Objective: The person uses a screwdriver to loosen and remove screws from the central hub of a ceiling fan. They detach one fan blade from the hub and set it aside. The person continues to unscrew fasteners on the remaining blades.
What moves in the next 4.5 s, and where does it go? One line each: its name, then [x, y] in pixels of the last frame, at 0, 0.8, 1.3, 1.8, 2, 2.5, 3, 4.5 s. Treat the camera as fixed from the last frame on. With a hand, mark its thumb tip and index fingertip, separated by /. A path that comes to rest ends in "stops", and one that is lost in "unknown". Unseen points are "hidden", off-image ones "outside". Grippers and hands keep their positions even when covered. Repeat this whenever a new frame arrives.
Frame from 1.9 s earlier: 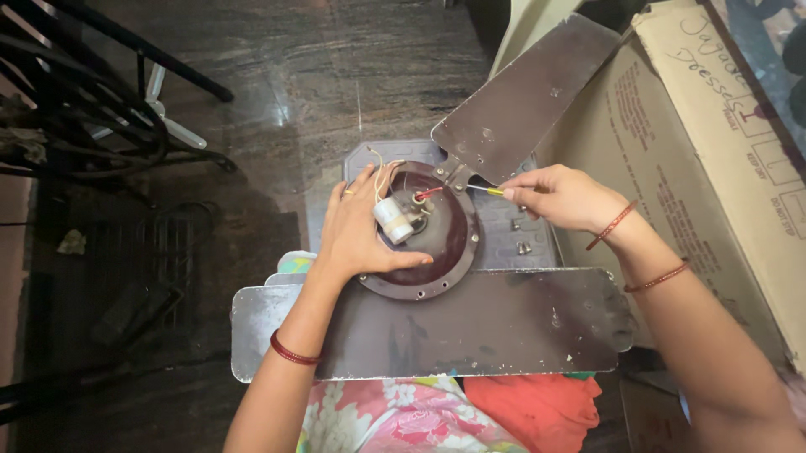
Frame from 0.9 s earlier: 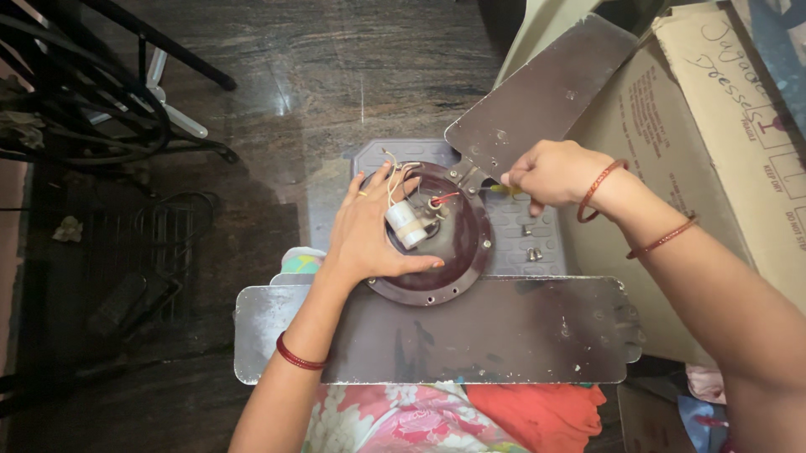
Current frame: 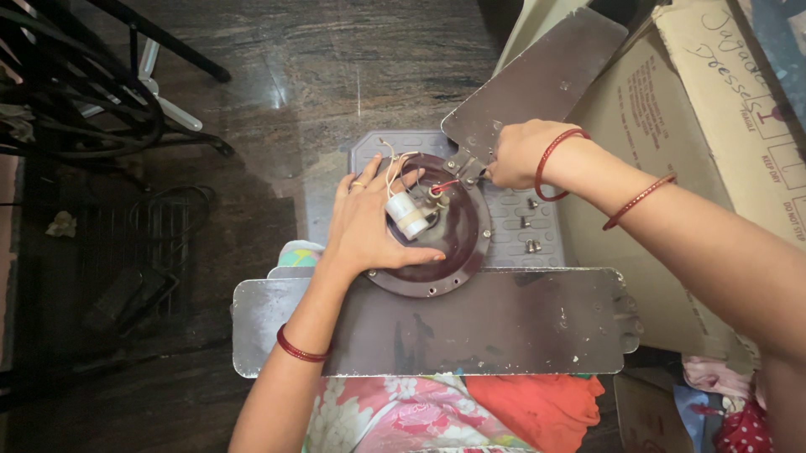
left hand: [437, 261]/[416, 176] [437, 262]/[435, 192] [443, 267]/[439, 181] [441, 267]/[437, 171] [442, 267]/[439, 171] [441, 268]/[440, 172] stops
right hand: [491, 173]/[512, 165] [492, 170]/[506, 178] [492, 168]/[504, 163] [495, 178]/[509, 175] [499, 170]/[505, 169] [504, 176]/[511, 168] [525, 185]/[527, 175] [517, 164]/[523, 150]

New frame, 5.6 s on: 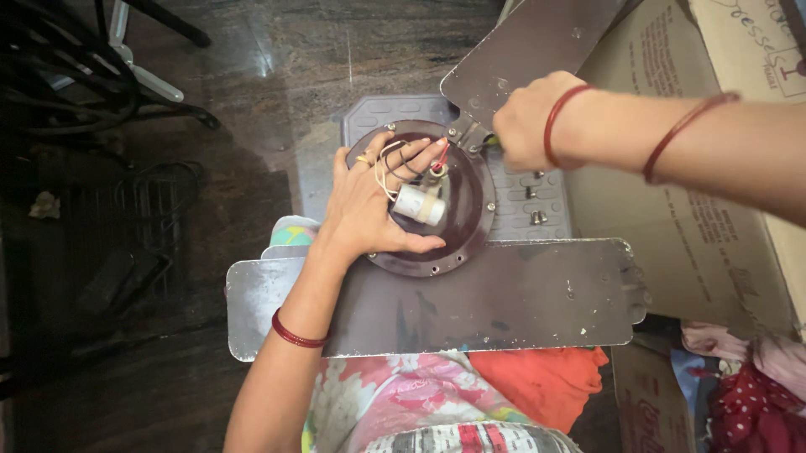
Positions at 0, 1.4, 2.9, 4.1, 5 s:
left hand: [438, 249]/[441, 146] [447, 255]/[447, 165] stops
right hand: [516, 150]/[529, 144] [508, 144]/[536, 140] [516, 138]/[529, 131] [513, 150]/[534, 146] [523, 151]/[508, 144]

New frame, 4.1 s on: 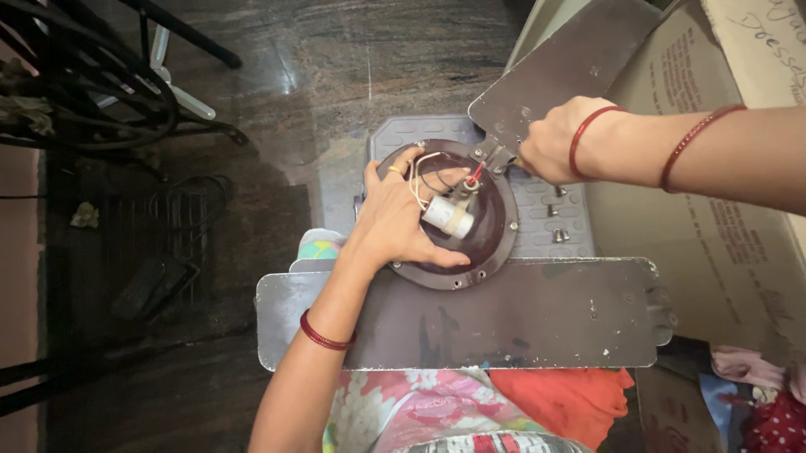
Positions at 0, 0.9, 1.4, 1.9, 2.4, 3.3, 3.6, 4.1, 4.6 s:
left hand: [461, 265]/[465, 176] [462, 265]/[464, 177] [462, 270]/[463, 174] [464, 268]/[466, 199] [468, 272]/[473, 188] stops
right hand: [528, 166]/[549, 162] [539, 167]/[524, 160] [534, 157]/[544, 172] [525, 161]/[536, 177] [533, 167]/[547, 177] [527, 164]/[552, 150] [529, 169]/[553, 157] [539, 172]/[552, 162] [543, 175]/[557, 167]

